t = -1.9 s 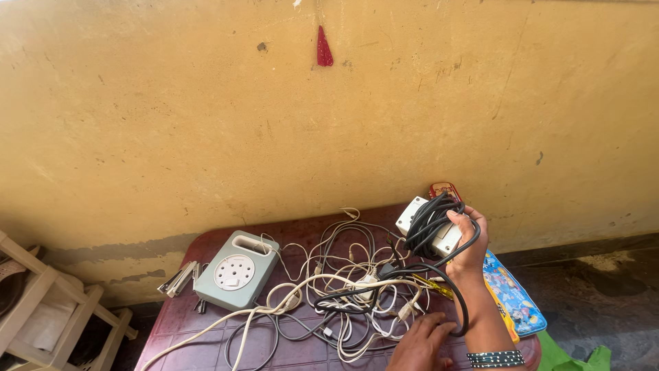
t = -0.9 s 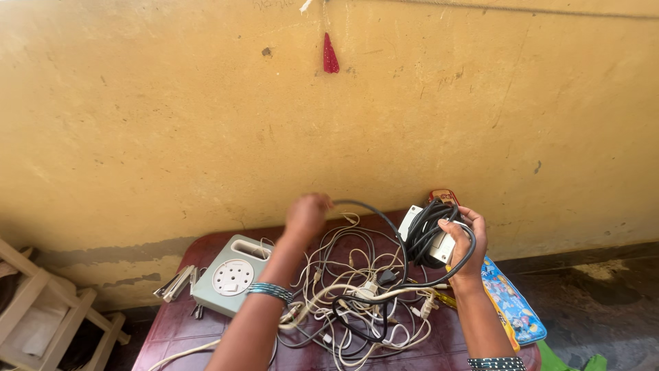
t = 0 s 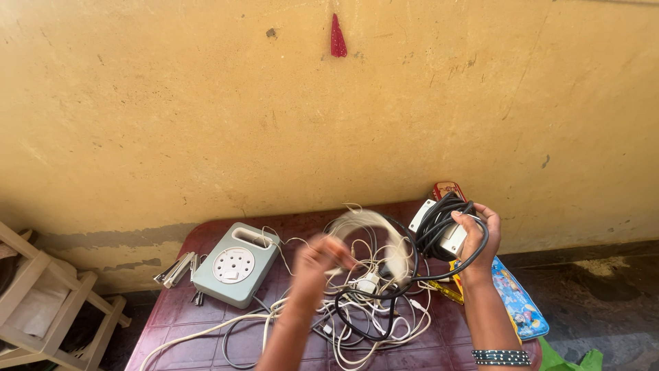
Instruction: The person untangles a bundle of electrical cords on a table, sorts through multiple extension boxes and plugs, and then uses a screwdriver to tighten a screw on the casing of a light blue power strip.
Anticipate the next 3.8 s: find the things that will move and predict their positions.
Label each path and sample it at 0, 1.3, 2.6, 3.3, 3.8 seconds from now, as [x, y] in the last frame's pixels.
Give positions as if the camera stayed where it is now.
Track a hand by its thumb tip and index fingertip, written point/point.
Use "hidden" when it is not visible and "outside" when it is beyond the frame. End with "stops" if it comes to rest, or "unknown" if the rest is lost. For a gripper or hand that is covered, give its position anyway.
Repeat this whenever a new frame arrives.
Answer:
white extension box with black cord: [442, 228] [442, 227] [440, 229] [432, 250] [393, 273]
left hand: [340, 246]/[345, 256] [417, 293]/[414, 264] [248, 238]/[244, 228] [385, 237]/[390, 233] [356, 200]/[353, 210]
right hand: [459, 215]/[473, 204] [453, 220]/[473, 202] [447, 216]/[465, 203] [424, 244]/[439, 216] [409, 278]/[402, 234]

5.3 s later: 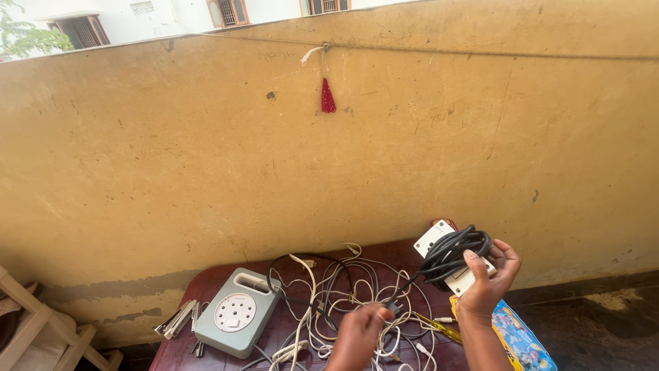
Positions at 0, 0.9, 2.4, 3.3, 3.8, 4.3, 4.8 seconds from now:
white extension box with black cord: [453, 258] [395, 294] [484, 272] [453, 258] [392, 298] [381, 308] [385, 301]
left hand: [381, 307]/[390, 321] [400, 279]/[386, 272] [393, 272]/[398, 289] [396, 313]/[379, 320] [397, 305]/[377, 293] [378, 294]/[363, 284] [381, 292]/[369, 280]
right hand: [470, 253]/[496, 241] [404, 292]/[406, 255] [536, 277]/[504, 256] [468, 254]/[491, 236] [393, 298]/[397, 260] [374, 320]/[383, 268] [376, 302]/[389, 267]

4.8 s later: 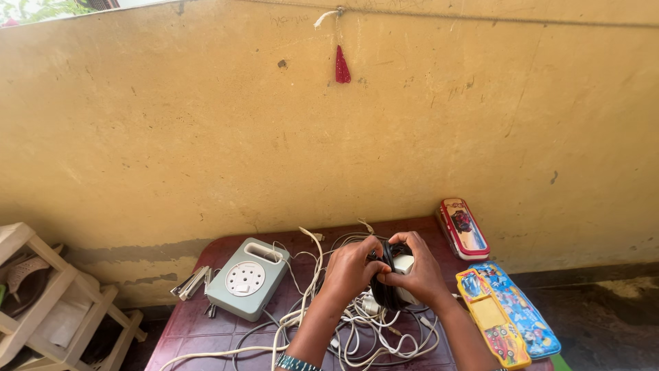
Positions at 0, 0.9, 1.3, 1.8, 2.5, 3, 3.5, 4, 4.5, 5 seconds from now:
white extension box with black cord: [389, 275] [379, 261] [409, 268] [443, 252] [464, 241] [413, 248] [384, 261] [404, 254] [375, 256] [362, 251]
left hand: [386, 267]/[374, 254] [379, 260]/[369, 247] [358, 219]/[359, 225] [380, 241]/[376, 260] [400, 275]/[392, 288] [395, 293]/[390, 307] [377, 272]/[378, 294] [406, 260]/[376, 217] [374, 261]/[360, 229] [370, 266]/[344, 231]
right hand: [380, 276]/[395, 243] [375, 276]/[390, 239] [421, 264]/[427, 213] [482, 252]/[461, 220] [496, 247]/[518, 230] [417, 255]/[454, 212] [390, 264]/[419, 222] [425, 248]/[444, 218] [397, 244]/[400, 232] [372, 250]/[382, 235]

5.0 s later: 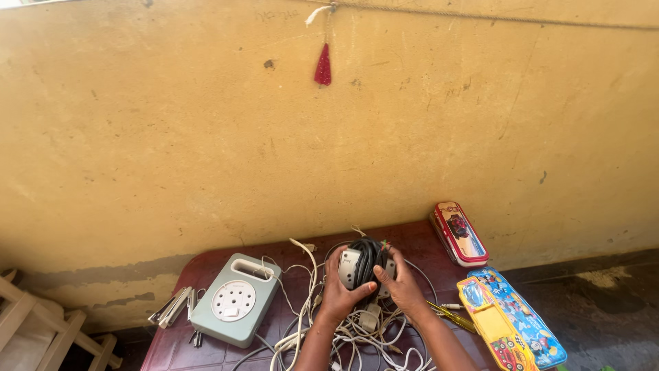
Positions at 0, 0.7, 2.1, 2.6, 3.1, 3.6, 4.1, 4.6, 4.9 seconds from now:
left hand: [376, 285]/[344, 246] [381, 289]/[350, 249] [387, 297]/[351, 253] [387, 300]/[349, 250] [388, 300]/[350, 251] [384, 300]/[348, 250] [385, 298]/[349, 250] [383, 299]/[348, 252] [387, 293]/[347, 235]
right hand: [376, 267]/[383, 248] [382, 263]/[386, 256] [386, 270]/[385, 274] [385, 270]/[384, 265] [375, 272]/[374, 278] [393, 282]/[403, 258] [400, 265]/[399, 255] [380, 293]/[376, 277] [382, 279]/[385, 255]

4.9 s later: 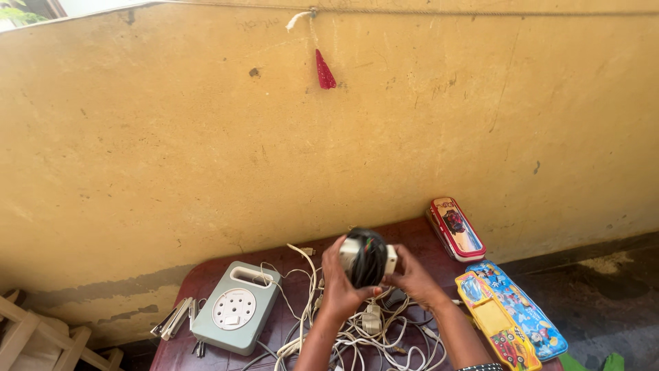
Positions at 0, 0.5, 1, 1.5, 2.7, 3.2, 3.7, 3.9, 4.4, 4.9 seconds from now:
white extension box with black cord: [367, 258] [431, 216] [424, 221] [444, 220] [356, 317] [342, 316] [380, 280] [425, 253] [417, 260] [386, 265]
left hand: [384, 293]/[341, 236] [362, 215]/[348, 201] [374, 212]/[391, 210] [295, 253]/[302, 261] [340, 219]/[345, 228] [331, 253]/[336, 260] [333, 263]/[325, 255] [338, 274]/[344, 266] [367, 287]/[371, 287] [312, 290]/[314, 286]
right hand: [379, 278]/[381, 254] [445, 240]/[447, 226] [440, 242]/[443, 230] [456, 240]/[449, 226] [369, 331]/[385, 289] [368, 343]/[377, 292] [420, 304]/[405, 277] [451, 274]/[433, 258] [427, 266]/[442, 258] [398, 274]/[411, 262]

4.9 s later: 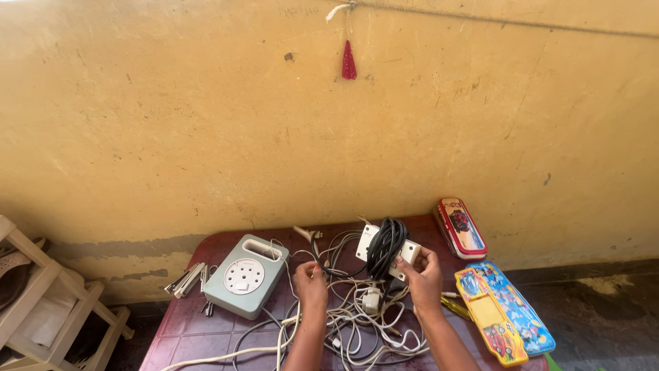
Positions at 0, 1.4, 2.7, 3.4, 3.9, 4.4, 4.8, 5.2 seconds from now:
white extension box with black cord: [388, 249] [404, 236] [376, 263] [400, 264] [408, 274] [421, 253] [441, 236] [450, 227]
left hand: [318, 265]/[320, 263] [287, 244]/[295, 248] [373, 273]/[354, 240] [359, 236]/[367, 227] [356, 234]/[362, 247] [378, 248]/[374, 264] [386, 266]/[382, 275] [384, 275]/[383, 273]
right hand: [398, 258]/[412, 249] [421, 245]/[429, 239] [376, 282]/[392, 241] [427, 271]/[412, 240] [446, 274]/[418, 248] [452, 257]/[437, 236] [458, 242]/[463, 224] [439, 238]/[480, 222]

